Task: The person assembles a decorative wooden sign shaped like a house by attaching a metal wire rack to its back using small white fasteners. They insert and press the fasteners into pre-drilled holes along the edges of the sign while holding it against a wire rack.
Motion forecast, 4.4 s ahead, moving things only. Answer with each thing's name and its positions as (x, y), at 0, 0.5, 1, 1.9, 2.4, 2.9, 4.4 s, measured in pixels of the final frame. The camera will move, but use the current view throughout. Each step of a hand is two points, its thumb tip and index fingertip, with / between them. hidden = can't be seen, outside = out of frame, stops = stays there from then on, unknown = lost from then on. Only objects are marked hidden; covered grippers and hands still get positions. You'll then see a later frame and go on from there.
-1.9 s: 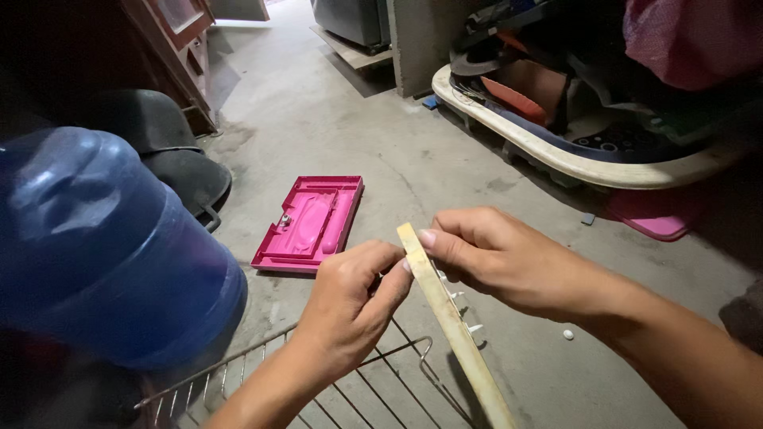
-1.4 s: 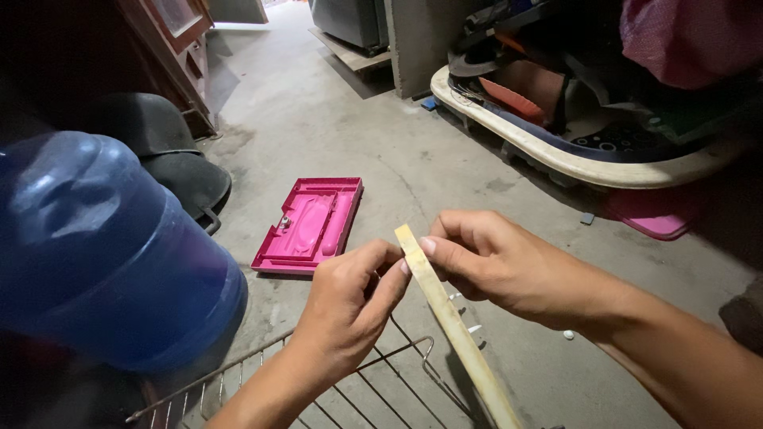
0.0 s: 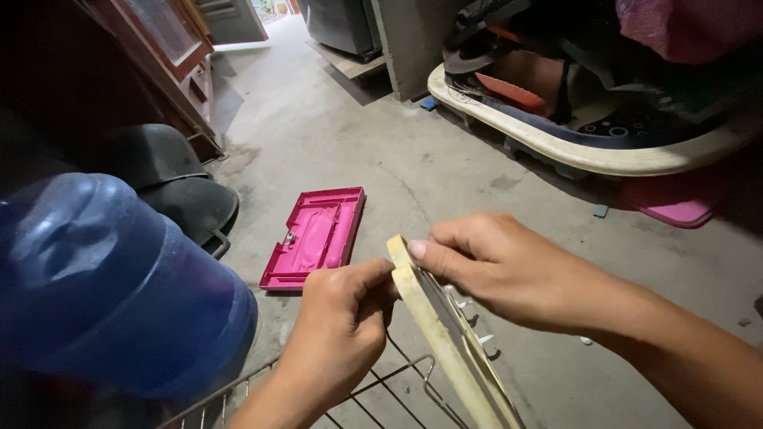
cream-edged wooden house-shaped sign: (453, 343) (445, 345) (410, 379) (393, 390) (392, 392) (409, 387) (409, 388)
small metal screw fastener: hidden hidden hidden (391, 360) (396, 351) (400, 343) hidden
left hand: (382, 295)/(403, 282) (367, 303)/(397, 282) (346, 349)/(370, 313) (323, 354)/(373, 316) (344, 337)/(379, 313) (348, 325)/(384, 309) (345, 315)/(384, 301)
right hand: (411, 244)/(441, 292) (409, 259)/(424, 283) (371, 318)/(378, 323) (403, 374)/(418, 362) (392, 357)/(397, 338) (422, 313)/(435, 353) (394, 342)/(406, 324)

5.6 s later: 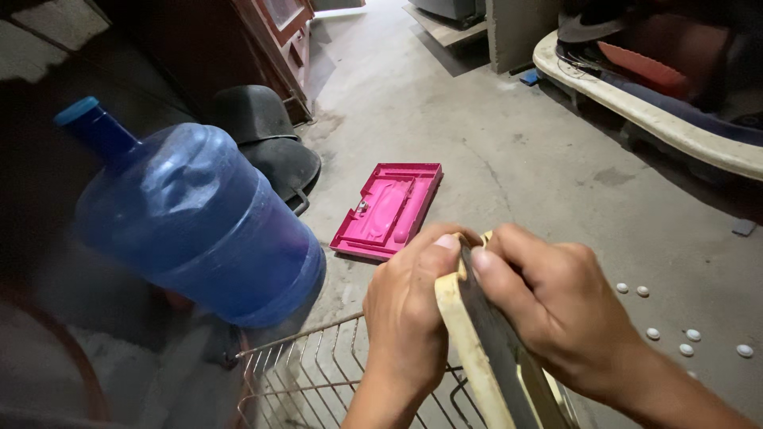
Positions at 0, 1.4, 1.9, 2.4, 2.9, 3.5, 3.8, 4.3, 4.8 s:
right hand: (481, 256)/(496, 287) (493, 288)/(484, 269) (504, 291)/(502, 280) (488, 272)/(496, 276) (520, 259)/(510, 263) (483, 264)/(491, 285) (484, 269)/(487, 275) (484, 269)/(492, 274) (488, 265)/(499, 288)

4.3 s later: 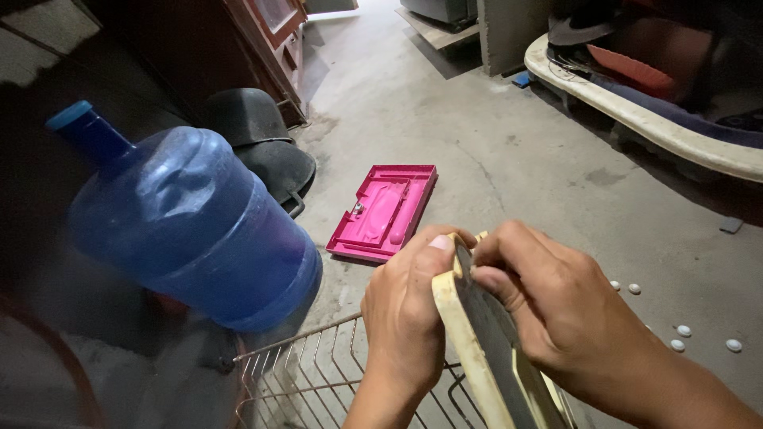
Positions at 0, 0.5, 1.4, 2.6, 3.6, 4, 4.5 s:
cream-edged wooden house-shaped sign: (496, 343) (496, 346) (493, 342) (494, 344) (494, 362) (496, 345) (499, 347)
right hand: (476, 274)/(484, 279) (480, 270)/(491, 292) (472, 260)/(490, 286) (464, 243)/(492, 290) (465, 265)/(491, 284) (506, 268)/(500, 268) (482, 274)/(486, 275)

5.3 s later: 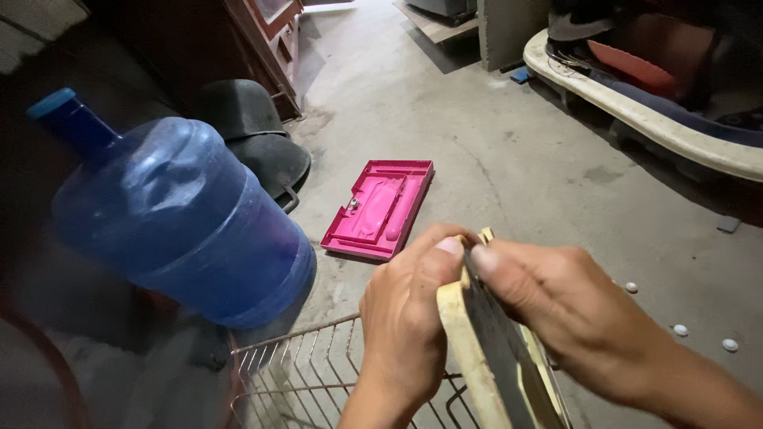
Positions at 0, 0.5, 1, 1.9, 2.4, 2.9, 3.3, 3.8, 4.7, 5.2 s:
cream-edged wooden house-shaped sign: (498, 348) (500, 337) (497, 332) (502, 344) (503, 347) (500, 347) (502, 342) (501, 343) (500, 350) (500, 352)
small metal screw fastener: hidden (484, 277) (476, 264) (484, 285) (485, 284) (487, 284) (489, 284) (490, 286) (487, 287) (491, 292)
right hand: (498, 253)/(496, 304) (525, 267)/(518, 216) (519, 329)/(485, 262) (496, 292)/(503, 299) (493, 288)/(503, 299) (490, 267)/(502, 303) (516, 270)/(519, 274) (514, 270)/(516, 283) (499, 311)/(487, 279) (499, 306)/(493, 298)

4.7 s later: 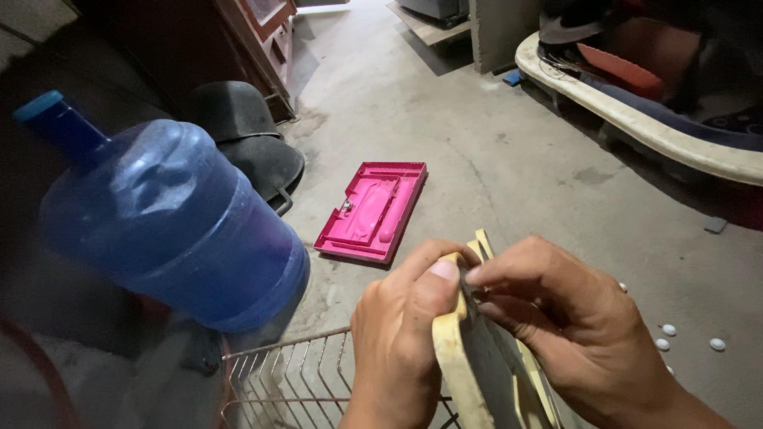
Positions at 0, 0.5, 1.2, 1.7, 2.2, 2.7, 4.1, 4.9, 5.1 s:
right hand: (491, 318)/(479, 287) (492, 314)/(485, 305) (490, 296)/(498, 310) (500, 319)/(488, 289) (486, 299)/(493, 304) (495, 299)/(491, 290) (494, 316)/(488, 288) (505, 311)/(507, 302) (501, 307)/(510, 301)

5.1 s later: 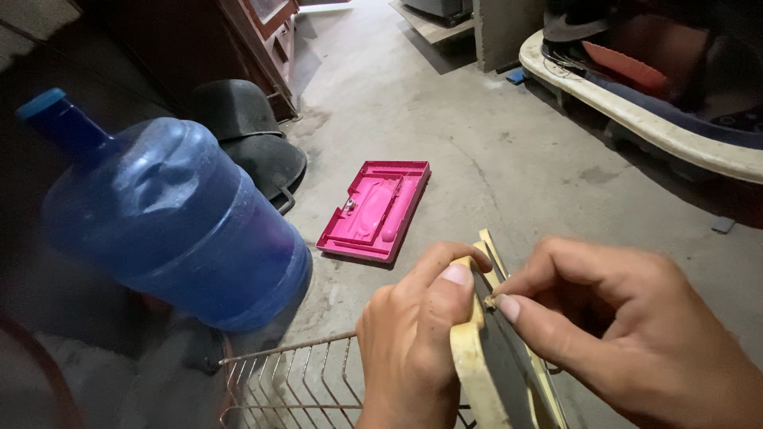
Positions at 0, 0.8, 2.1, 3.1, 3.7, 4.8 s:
left hand: (448, 266)/(483, 272) (443, 262)/(480, 274) (450, 256)/(485, 266) (446, 256)/(483, 266) (466, 251)/(498, 272) (458, 249)/(491, 270)
right hand: (512, 314)/(522, 308) (509, 306)/(517, 306) (508, 263)/(508, 302) (490, 284)/(512, 312) (505, 283)/(537, 313) (500, 287)/(521, 310)

